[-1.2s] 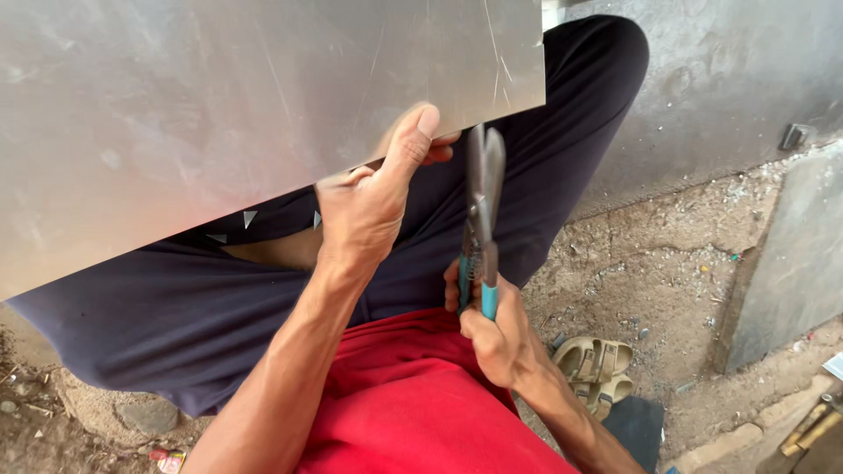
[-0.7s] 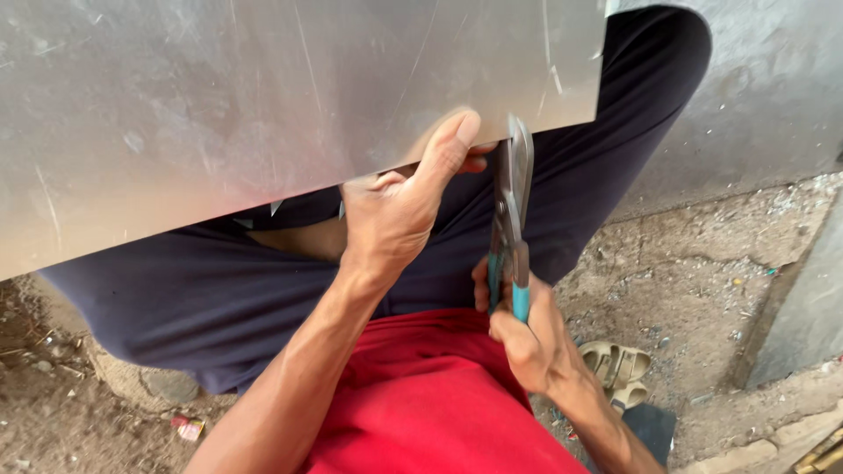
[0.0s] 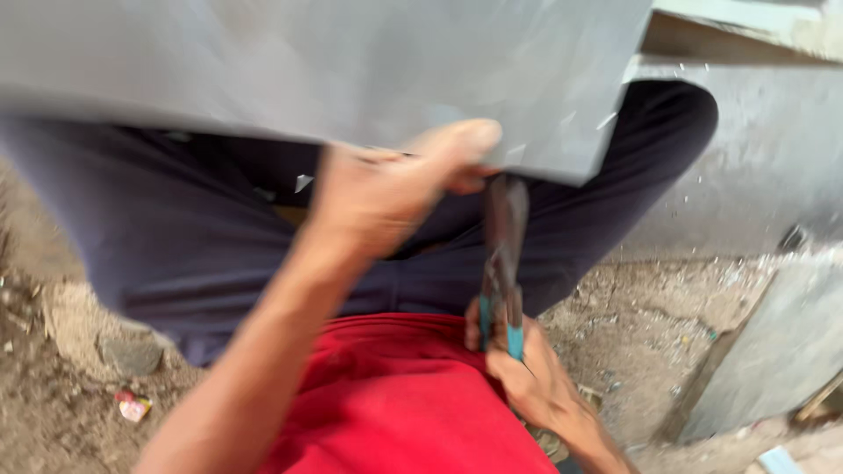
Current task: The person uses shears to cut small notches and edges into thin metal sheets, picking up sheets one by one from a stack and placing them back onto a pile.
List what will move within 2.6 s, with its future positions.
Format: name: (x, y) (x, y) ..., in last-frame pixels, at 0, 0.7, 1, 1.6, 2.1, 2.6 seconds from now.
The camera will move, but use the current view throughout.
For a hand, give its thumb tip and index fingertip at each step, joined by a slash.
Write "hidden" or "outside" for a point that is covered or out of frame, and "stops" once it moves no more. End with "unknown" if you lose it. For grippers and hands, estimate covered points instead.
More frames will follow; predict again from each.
large thin metal sheet: (356, 66) (329, 14) (338, 16) (347, 24) (332, 39) (359, 21)
metal shears with teal handles: (503, 270) (428, 256) (433, 248) (423, 250) (417, 255) (476, 275)
small metal offcut strip: hidden hidden (301, 175) (317, 194) (314, 198) (324, 179)
left hand: (462, 140)/(459, 138) (273, 186)/(284, 180) (291, 187)/(304, 186) (317, 206)/(317, 210) (310, 211)/(298, 213) (298, 202)/(308, 164)
right hand: (497, 353)/(474, 318) (451, 341)/(419, 284) (459, 323)/(450, 313) (451, 310)/(450, 309) (453, 308)/(452, 311) (478, 337)/(473, 336)

